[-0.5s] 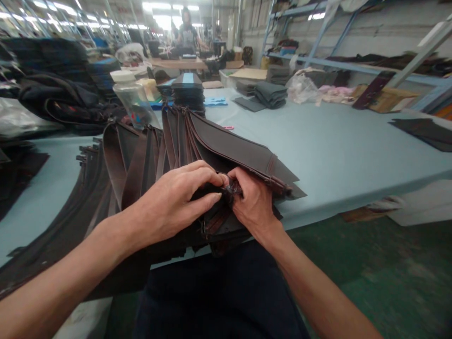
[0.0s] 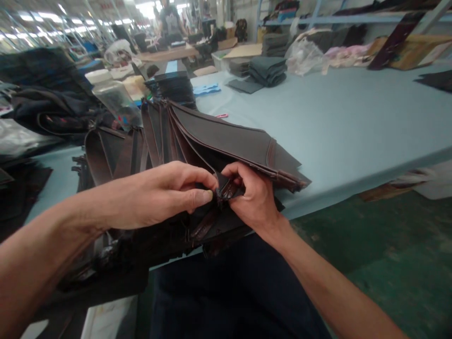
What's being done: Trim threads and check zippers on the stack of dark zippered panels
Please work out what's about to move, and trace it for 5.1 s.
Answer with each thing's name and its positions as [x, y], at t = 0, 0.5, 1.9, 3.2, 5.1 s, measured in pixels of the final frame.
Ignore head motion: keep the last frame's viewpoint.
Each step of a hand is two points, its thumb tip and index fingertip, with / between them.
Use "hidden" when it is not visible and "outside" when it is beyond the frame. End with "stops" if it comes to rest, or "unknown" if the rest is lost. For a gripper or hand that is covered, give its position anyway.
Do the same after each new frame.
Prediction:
dark zippered panel with brown trim: [226, 141] [226, 142] [217, 144] [227, 150] [232, 157]
dark zippered panel with brown trim: [212, 165] [207, 165] [198, 181] [208, 175] hidden
left hand: [217, 198]/[217, 204] [220, 199]/[215, 205] [210, 208]/[203, 217] [211, 212]/[209, 215] unknown
right hand: [223, 183]/[221, 180] [224, 182]/[220, 179] [212, 202]/[208, 202] [221, 201]/[216, 213] [278, 132]/[272, 143]

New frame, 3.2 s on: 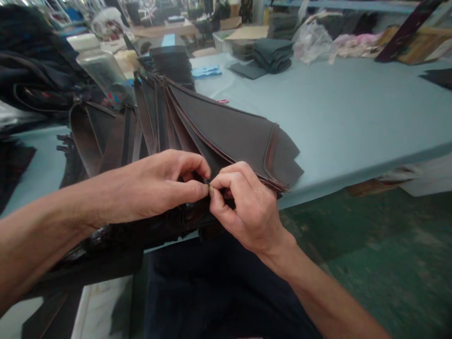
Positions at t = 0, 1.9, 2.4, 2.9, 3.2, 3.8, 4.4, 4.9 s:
pink-handled thread snips: [222, 101] [222, 101] [240, 92] [270, 78] [270, 195] [233, 208] [231, 210] [227, 205]
dark zippered panel with brown trim: [226, 135] [234, 143] stops
dark zippered panel with brown trim: [206, 156] hidden hidden [210, 164] [209, 165] [198, 168] [203, 166] [202, 164]
right hand: [219, 183]/[214, 196] [283, 113]/[275, 126] [215, 106]/[216, 108] [271, 73]/[265, 86] [257, 191]/[261, 201] [224, 206]/[225, 213] [223, 204]/[223, 213] [222, 201]/[220, 209]

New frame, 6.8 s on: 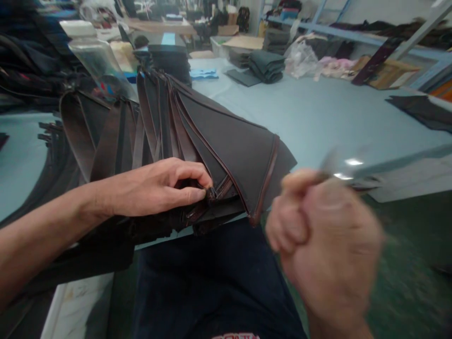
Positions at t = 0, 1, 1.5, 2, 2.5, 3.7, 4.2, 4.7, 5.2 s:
pink-handled thread snips: [235, 202] [248, 206] [248, 196] [240, 201] [248, 199] hidden hidden hidden hidden
dark zippered panel with brown trim: [211, 169] [212, 166] [212, 165] [212, 162] [212, 156] [215, 149] [212, 144] [214, 146] [216, 146]
left hand: [209, 199]/[203, 205] [209, 193]/[204, 202] [221, 201]/[203, 202] [217, 203]/[203, 199] [229, 193]/[207, 194] [230, 182]/[210, 186] [224, 164]/[199, 181] [217, 143]/[208, 178] [229, 167]/[197, 179]

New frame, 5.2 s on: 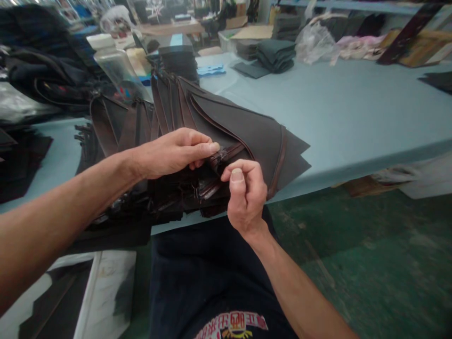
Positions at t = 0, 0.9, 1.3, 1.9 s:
dark zippered panel with brown trim: [208, 179] [201, 168] [206, 167] [212, 158]
left hand: [229, 154]/[202, 167] [181, 179]/[197, 181] [193, 196]/[198, 194] [205, 183]/[197, 182]
right hand: [233, 172]/[225, 173] [213, 179]/[211, 172] [216, 188]/[212, 183] [240, 176]/[226, 170]

